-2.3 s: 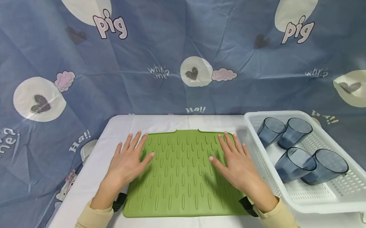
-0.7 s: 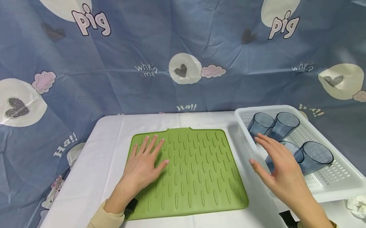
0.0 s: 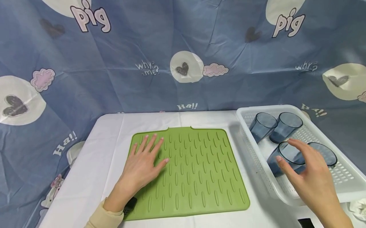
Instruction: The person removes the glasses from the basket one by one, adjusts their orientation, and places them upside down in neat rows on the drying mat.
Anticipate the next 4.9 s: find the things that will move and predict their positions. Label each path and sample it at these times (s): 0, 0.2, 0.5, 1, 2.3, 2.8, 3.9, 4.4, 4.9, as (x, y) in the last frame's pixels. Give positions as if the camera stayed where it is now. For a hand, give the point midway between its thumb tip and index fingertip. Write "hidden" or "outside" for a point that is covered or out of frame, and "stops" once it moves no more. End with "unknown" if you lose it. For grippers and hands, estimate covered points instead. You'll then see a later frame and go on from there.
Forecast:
blue translucent drinking glass: (285, 158) (285, 158) (285, 158) (285, 158) (284, 156) (283, 155) (283, 157) (287, 154) (292, 148)
right hand: (278, 149) (285, 149) (289, 148) (294, 152) (286, 151) (283, 150) (281, 153) (285, 149) (293, 145)

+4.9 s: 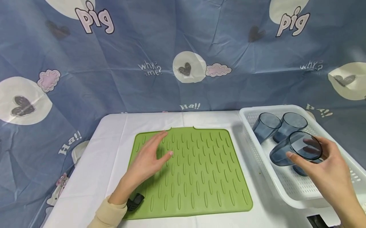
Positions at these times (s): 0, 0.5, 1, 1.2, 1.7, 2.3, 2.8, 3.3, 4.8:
blue translucent drinking glass: (295, 149) (301, 143) (298, 136) (292, 135) (277, 135) (260, 136) (249, 138) (238, 138) (216, 148)
left hand: (166, 142) (173, 142) (176, 142) (177, 141) (178, 141) (182, 140) (185, 141) (191, 141) (203, 150)
right hand: (296, 146) (304, 141) (305, 137) (301, 135) (288, 136) (273, 137) (262, 138) (252, 138) (231, 147)

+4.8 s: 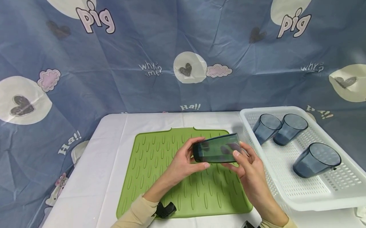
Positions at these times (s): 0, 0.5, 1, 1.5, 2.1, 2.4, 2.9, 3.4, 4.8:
blue translucent drinking glass: (217, 149) (215, 149) (213, 148) (211, 146) (192, 141) (182, 137) (168, 134) (159, 132) (148, 133)
left hand: (203, 151) (202, 151) (199, 151) (195, 149) (177, 145) (168, 142) (155, 136) (148, 133) (138, 127)
right hand: (232, 148) (230, 147) (228, 145) (237, 144) (259, 146) (267, 146) (273, 147) (276, 147) (283, 148)

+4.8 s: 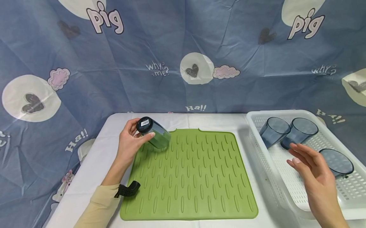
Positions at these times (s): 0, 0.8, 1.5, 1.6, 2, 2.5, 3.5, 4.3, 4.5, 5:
left hand: (144, 127) (145, 123) (146, 125) (146, 126) (146, 126) (146, 125) (136, 131) (155, 138) (163, 138) (184, 137)

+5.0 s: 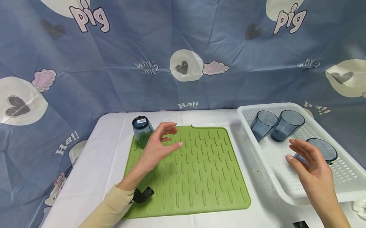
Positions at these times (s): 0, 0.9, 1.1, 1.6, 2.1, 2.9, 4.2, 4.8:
blue translucent drinking glass: (316, 155) (316, 155) (316, 155) (316, 155) (316, 155) (311, 154) (315, 140) (306, 138)
left hand: (176, 134) (209, 137) (214, 138) (221, 139) (223, 140) (218, 141) (217, 145) (221, 145)
right hand: (287, 149) (292, 148) (297, 147) (308, 147) (326, 151) (315, 149) (323, 140) (321, 138)

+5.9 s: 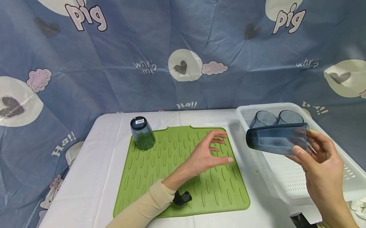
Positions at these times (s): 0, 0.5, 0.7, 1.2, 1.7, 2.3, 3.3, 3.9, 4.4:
blue translucent drinking glass: (278, 139) (263, 144) (257, 145) (240, 147) (235, 148) (231, 147) (223, 148) (214, 145) (207, 147)
left hand: (226, 146) (227, 146) (227, 146) (223, 148) (221, 148) (217, 149) (208, 149) (198, 145) (191, 146)
right hand: (296, 140) (282, 145) (273, 145) (256, 145) (250, 145) (246, 144) (259, 141) (264, 142) (272, 142)

